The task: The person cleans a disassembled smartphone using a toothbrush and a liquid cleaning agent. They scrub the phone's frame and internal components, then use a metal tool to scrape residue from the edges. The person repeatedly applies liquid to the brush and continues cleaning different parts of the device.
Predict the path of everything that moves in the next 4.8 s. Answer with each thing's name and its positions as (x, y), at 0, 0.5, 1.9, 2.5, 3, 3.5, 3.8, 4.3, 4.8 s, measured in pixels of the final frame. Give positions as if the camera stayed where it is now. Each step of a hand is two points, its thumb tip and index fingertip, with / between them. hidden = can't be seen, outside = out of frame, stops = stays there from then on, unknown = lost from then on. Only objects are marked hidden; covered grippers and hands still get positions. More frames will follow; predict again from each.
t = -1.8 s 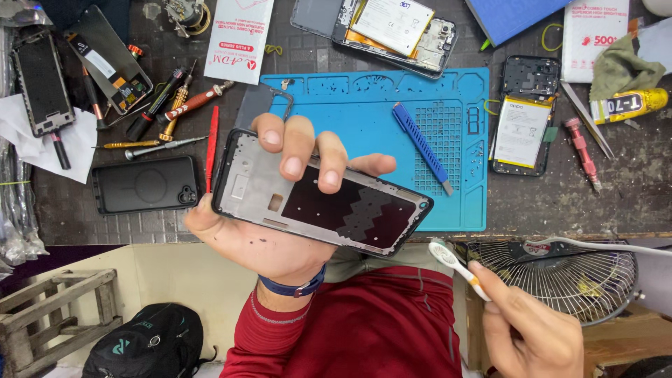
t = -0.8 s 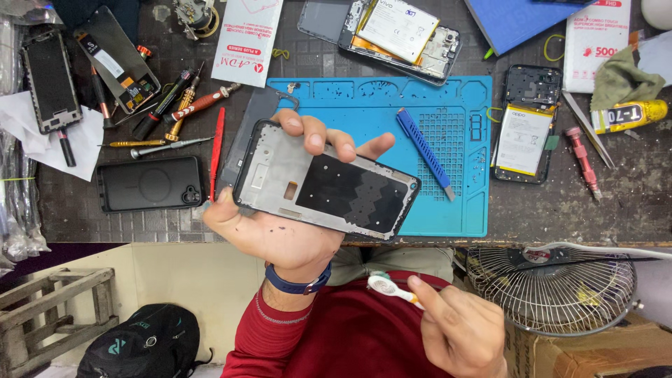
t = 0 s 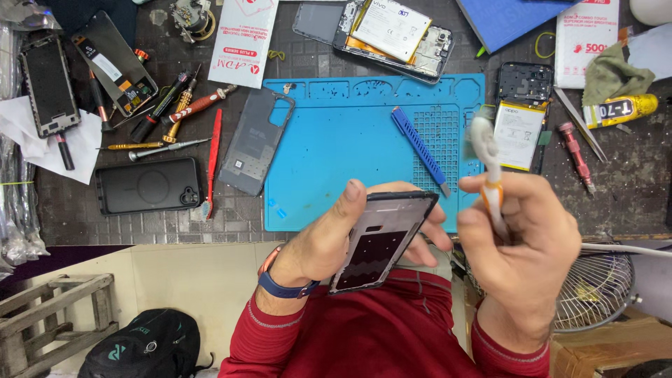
disassembled smartphone frame: (380, 237) (378, 239) (381, 206) (343, 181) (357, 188) (385, 197) (385, 185) (362, 211) (379, 205)
white and orange toothbrush: (491, 189) (537, 169) (471, 247) (657, 147) (656, 107) (625, 127) stops
metal tweezers: (579, 123) (579, 123) (579, 123) (579, 123) (579, 123) (590, 112) (615, 131) (589, 118) (514, 167)
left hand: (348, 176)/(438, 208) (357, 179)/(433, 227) (416, 269)/(400, 174) (356, 213)/(336, 141) (366, 224)/(372, 146) (389, 207)/(406, 155) (392, 189)/(383, 157) (359, 209)/(364, 199) (379, 207)/(393, 200)
right hand: (473, 205)/(480, 183) (480, 186)/(482, 186) (466, 278)/(465, 236) (637, 184)/(664, 160) (593, 150)/(608, 139) (609, 154)/(612, 145) (627, 160)/(623, 151) (555, 167)/(570, 165) (452, 193)/(449, 183)

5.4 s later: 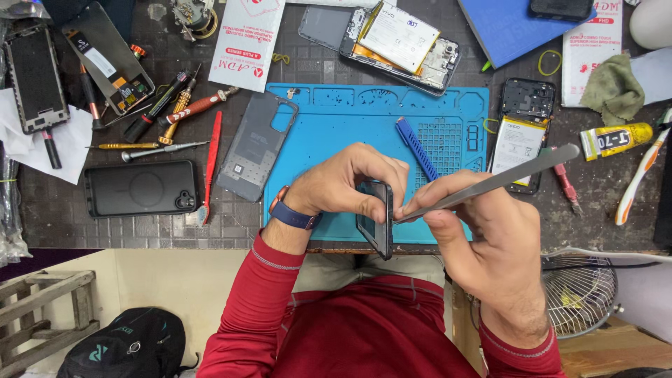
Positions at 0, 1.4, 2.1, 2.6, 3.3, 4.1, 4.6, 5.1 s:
metal tweezers: (488, 184) (426, 306) (449, 303) (505, 213) (447, 200) (426, 307) (403, 241) (504, 212)
left hand: (380, 226)/(392, 212) (382, 228)/(393, 214) (380, 231)/(393, 218) (379, 236)/(393, 222) (378, 237)/(390, 223) (382, 234)/(393, 222) (383, 241)/(393, 227) (376, 234)/(389, 219)
right hand: (427, 207)/(427, 194) (395, 248)/(409, 254) (398, 249)/(420, 257) (436, 228)/(435, 217) (403, 232)/(407, 217) (393, 251)/(407, 260) (397, 255)/(414, 263) (476, 208)/(463, 205)

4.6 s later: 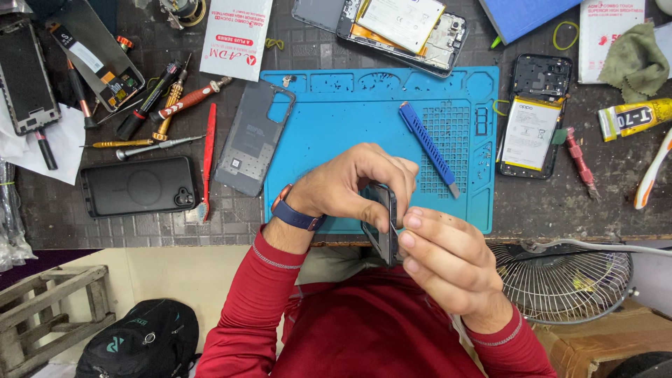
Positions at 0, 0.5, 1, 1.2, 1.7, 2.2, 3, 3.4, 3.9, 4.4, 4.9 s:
metal tweezers: (401, 239) (511, 209) (534, 198) (530, 215) (488, 198) (430, 194) (434, 310) (426, 318) (443, 316) (501, 200) (451, 186)
right hand: (397, 250)/(414, 259) (481, 200)/(467, 197) (474, 204)/(476, 195) (444, 226)/(445, 210) (423, 219)/(419, 207) (401, 232)/(395, 208) (394, 259)/(405, 253) (391, 257)/(405, 265) (394, 262)/(412, 266) (433, 219)/(426, 209) (406, 221)/(408, 207)

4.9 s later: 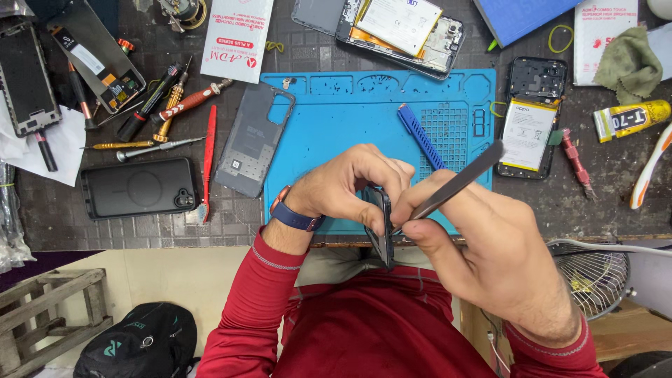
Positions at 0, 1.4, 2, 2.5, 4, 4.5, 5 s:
disassembled smartphone frame: (381, 227) (385, 226) (384, 229) (336, 161) (342, 200) (355, 222) (361, 226)
white and orange toothbrush: (654, 160) (654, 160) (654, 160) (654, 160) (671, 150) outside outside
metal tweezers: (452, 186) (428, 323) (496, 304) (623, 175) stops
left hand: (378, 240)/(389, 221) (381, 240)/(390, 223) (376, 244)/(392, 227) (289, 135)/(309, 128) (316, 204)/(348, 182) (341, 232)/(362, 199) (345, 244)/(368, 206)
right hand: (407, 221)/(409, 207) (394, 259)/(404, 269) (441, 255)/(473, 257) (558, 185)/(571, 164) (638, 196)/(659, 183) (667, 206)/outside (603, 231)/(649, 210)

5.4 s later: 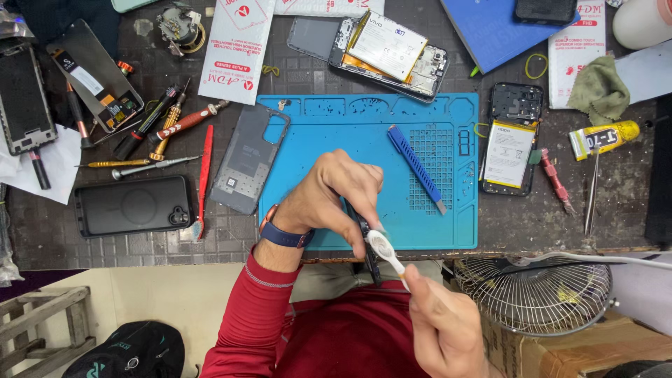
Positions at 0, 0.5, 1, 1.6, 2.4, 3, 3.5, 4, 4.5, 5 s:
disassembled smartphone frame: (366, 242) (366, 245) (368, 244) (367, 243) (366, 246) (329, 196) (337, 208) stops
white and orange toothbrush: (405, 277) (394, 268) (414, 272) (414, 263) (430, 274) (497, 252) (468, 240) (436, 237) (383, 244) (412, 258)
white bottle of cleaning liquid: (644, 21) (644, 21) (644, 21) (644, 21) (644, 21) (644, 21) (644, 21) (644, 21) (644, 21) outside
left hand: (355, 259)/(375, 223) (357, 260)/(368, 228) (359, 271)/(370, 238) (361, 270)/(374, 239) (358, 269)/(371, 237) (366, 225)/(365, 228) (388, 245)/(382, 221) (407, 238)/(400, 201) (373, 205)/(376, 230) (399, 217)/(382, 241)
right hand: (418, 297)/(413, 266) (413, 293)/(399, 254) (426, 298)/(421, 261) (427, 297)/(428, 262) (431, 288)/(438, 253) (474, 249)/(497, 211) (453, 237)/(458, 205) (426, 233)/(410, 211) (593, 113)/(595, 95) outside

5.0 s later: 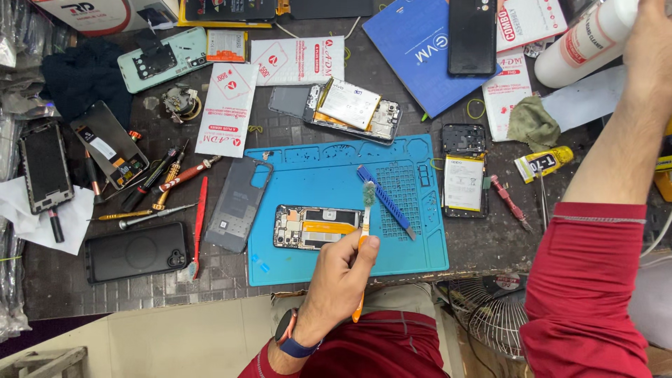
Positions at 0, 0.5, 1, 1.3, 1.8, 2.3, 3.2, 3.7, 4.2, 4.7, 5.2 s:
white and orange toothbrush: (364, 242) (359, 243) (361, 244) (364, 243) (375, 236) (375, 216) stops
white bottle of cleaning liquid: (590, 42) (581, 49) (581, 45) (598, 35) (523, 88) (480, 98) (446, 109) (444, 111) (441, 113) (438, 114) (446, 107)
small white bottle cap: (639, 19) (634, 28) (506, 87) (506, 87) hidden hidden hidden hidden hidden hidden hidden
left hand: (374, 239)/(363, 265) (366, 238)/(362, 266) (360, 240)/(363, 267) (363, 240)/(370, 266) (377, 235)/(393, 250) (379, 212)/(395, 223) stops
right hand: (649, 0)/(645, 15) (605, 58)/(617, 38) (574, 51)/(606, 30) (581, 45)/(600, 20) (492, 112)/(521, 80) (468, 113)/(451, 99) (463, 109)/(440, 98) (461, 112)/(438, 101) (461, 111)/(437, 102) (462, 113)/(438, 102) (464, 113)/(458, 87)

